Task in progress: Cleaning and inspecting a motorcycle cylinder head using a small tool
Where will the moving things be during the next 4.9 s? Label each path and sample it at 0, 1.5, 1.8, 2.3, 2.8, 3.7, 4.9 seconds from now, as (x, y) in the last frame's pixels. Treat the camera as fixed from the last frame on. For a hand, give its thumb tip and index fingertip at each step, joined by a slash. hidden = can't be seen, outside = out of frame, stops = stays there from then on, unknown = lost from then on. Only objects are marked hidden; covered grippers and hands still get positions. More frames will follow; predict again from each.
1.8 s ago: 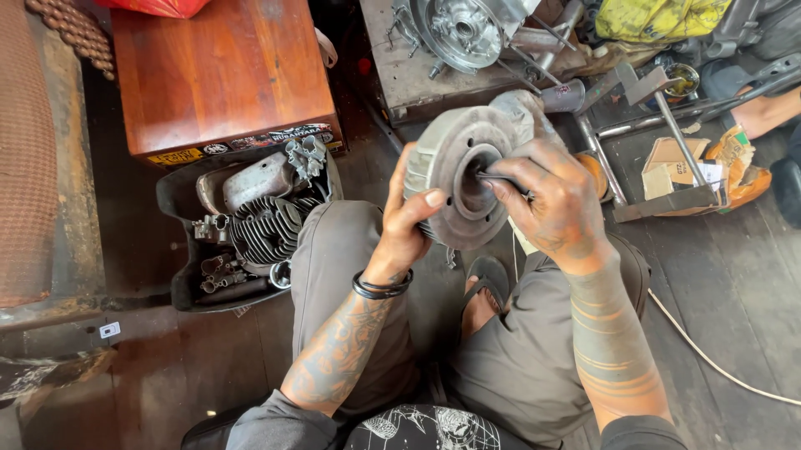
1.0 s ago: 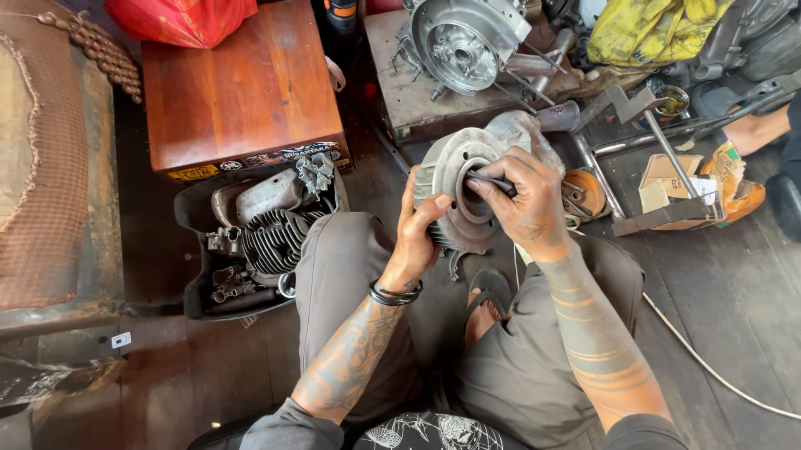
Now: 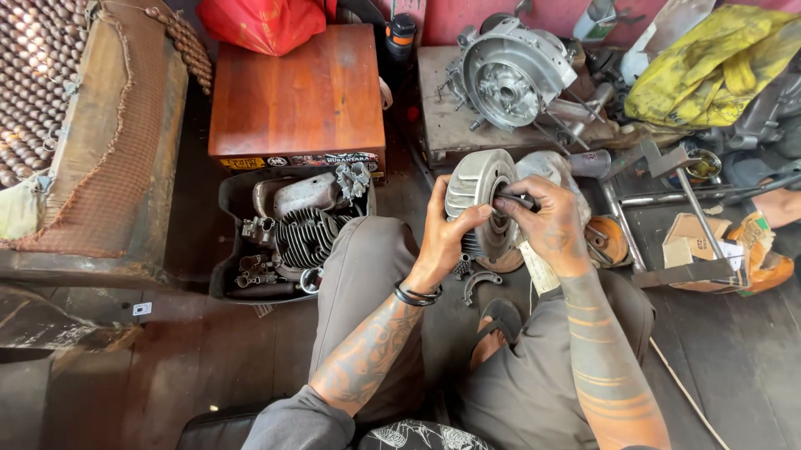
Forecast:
finned aluminium cylinder head: (482, 202) (476, 190) (478, 193) (470, 189) (462, 188) (458, 185) hidden
folded piece of dark sandpaper: (517, 199) (508, 202) (509, 203) (506, 191) (499, 194) (523, 239) hidden
left hand: (491, 210)/(475, 184) (505, 221)/(468, 186) (507, 225)/(471, 191) (491, 217)/(462, 184) (487, 214)/(455, 181) (472, 201)/(443, 171) (449, 207)/(460, 200)
right hand: (493, 199)/(500, 197) (501, 202)/(500, 190) (504, 204)/(501, 196) (491, 191)/(491, 184) (488, 196)/(486, 187) (522, 248)/(525, 242) (460, 386)/(463, 380)

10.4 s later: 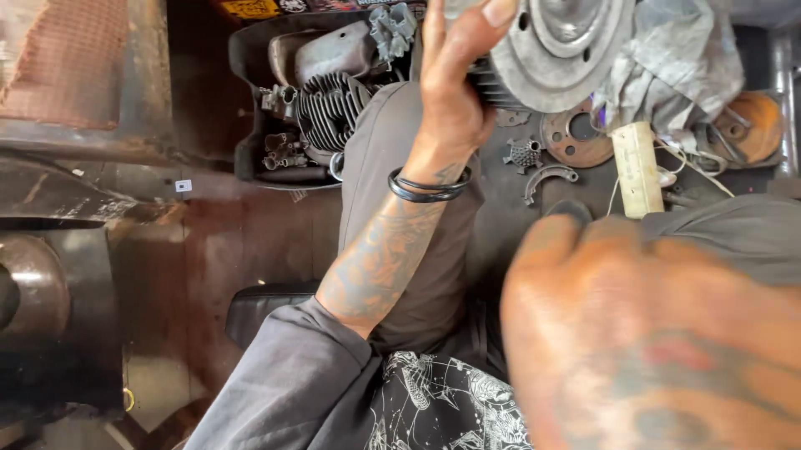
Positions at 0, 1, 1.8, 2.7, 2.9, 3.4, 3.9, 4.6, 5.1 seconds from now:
finned aluminium cylinder head: (551, 31) (567, 20) (586, 19) (600, 67) (595, 71) (597, 68) (601, 68) (613, 68) (625, 68)
folded piece of dark sandpaper: hidden hidden (774, 55) (652, 66) (648, 79) (635, 82) (660, 67) (646, 71) (637, 82)
left hand: (492, 27)/outside (512, 36)/outside (540, 67)/outside (586, 101)/(574, 38) (583, 97)/(573, 40) (587, 80)/(572, 24) (555, 93)/(550, 33) (563, 82)/(566, 47) (582, 71)/(587, 48)
right hand: (583, 293)/(577, 297) (646, 294)/(672, 256) (744, 47)/(749, 38) (641, 81)/(667, 73) (632, 86)/(654, 82) (623, 86)/(645, 79) (639, 78)/(677, 48) (643, 79)/(663, 66) (636, 85)/(653, 74)

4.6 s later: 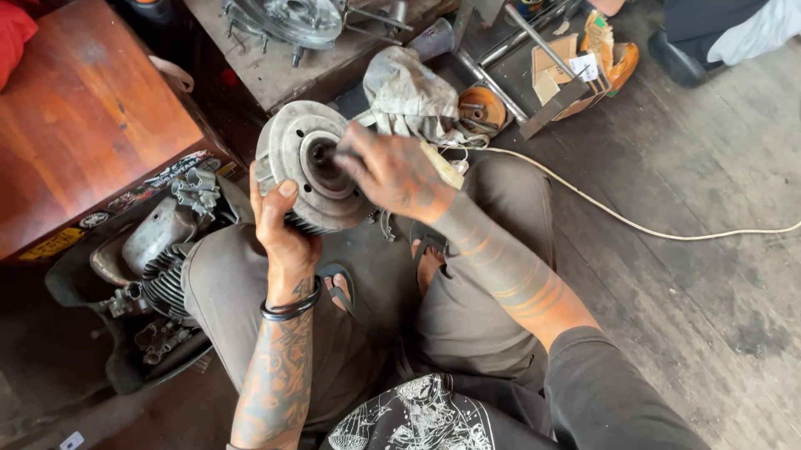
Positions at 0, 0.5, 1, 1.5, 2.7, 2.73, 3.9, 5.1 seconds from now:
finned aluminium cylinder head: (313, 166) (313, 167) (323, 166) (322, 166) (322, 166) (323, 166) (320, 168) (330, 168)
folded piece of dark sandpaper: (338, 154) (340, 161) (350, 156) (358, 143) (451, 94) (451, 93) (458, 112) (373, 147)
left hand: (289, 191)/(279, 170) (288, 184)/(286, 168) (302, 173)/(279, 149) (297, 179)/(286, 153) (297, 181)/(283, 155) (297, 180)/(283, 155) (286, 190)/(290, 155) (300, 188)/(292, 168)
right hand: (340, 158)/(345, 146) (340, 163)/(344, 152) (347, 157)/(354, 150) (354, 147)/(364, 139) (460, 83)/(469, 76) (460, 83)/(471, 76) (459, 105)/(479, 67) (377, 146)/(372, 137)

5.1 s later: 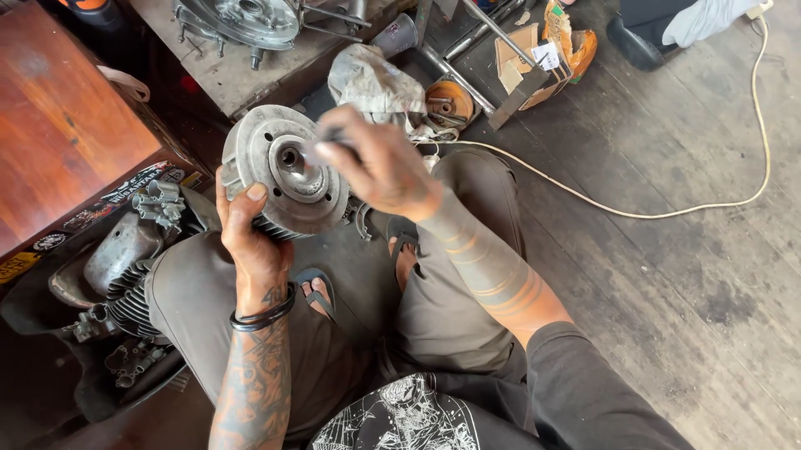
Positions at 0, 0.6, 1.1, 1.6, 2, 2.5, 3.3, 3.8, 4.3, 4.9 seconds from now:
finned aluminium cylinder head: (285, 170) (273, 175) (282, 173) (284, 173) (278, 177) (282, 173) (255, 174) (246, 176) stops
folded piece of dark sandpaper: (323, 145) (300, 158) (308, 156) (308, 152) (302, 159) (310, 154) (416, 121) (433, 114) (435, 92) (435, 97)
left hand: (255, 192)/(246, 173) (252, 193)/(232, 172) (243, 176)/(250, 165) (244, 175)/(254, 166) (236, 179)/(248, 169) (239, 171)/(255, 163) (204, 166)/(226, 156) (187, 182)/(209, 160) (182, 192)/(206, 161) (190, 188)/(212, 161)
right hand: (327, 144)/(321, 135) (300, 163)/(294, 139) (315, 162)/(303, 135) (309, 162)/(307, 133) (308, 162)/(306, 147) (311, 163)/(310, 147) (414, 110)/(424, 105) (449, 108)/(450, 106) (443, 77)/(446, 80) (438, 82)/(441, 79)

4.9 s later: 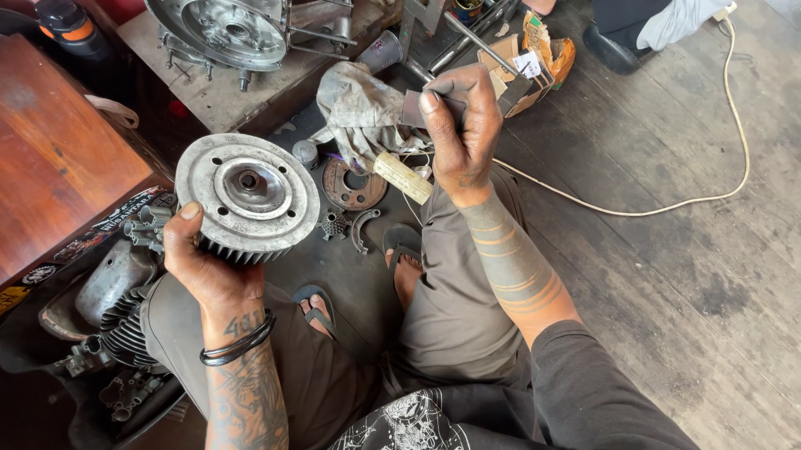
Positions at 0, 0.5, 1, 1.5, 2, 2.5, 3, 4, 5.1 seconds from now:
finned aluminium cylinder head: (247, 196) (256, 196) (254, 196) (253, 197) (257, 198) (242, 195) (247, 195) (254, 198) (265, 194)
folded piece of dark sandpaper: (429, 110) (459, 132) (418, 120) (414, 133) (411, 137) (553, 114) (572, 122) (612, 140) (631, 143)
left hand: (192, 210)/(212, 182) (204, 207)/(221, 189) (203, 210)/(223, 183) (200, 211)/(220, 184) (207, 210)/(227, 181) (193, 207)/(214, 177) (191, 202)/(207, 185) (196, 214)/(220, 176) (221, 204)/(237, 179)
right hand: (432, 95)/(435, 93) (473, 124)/(475, 116) (415, 107)/(428, 71) (410, 119)/(421, 82) (408, 123)/(417, 87) (559, 111)/(577, 99) unknown

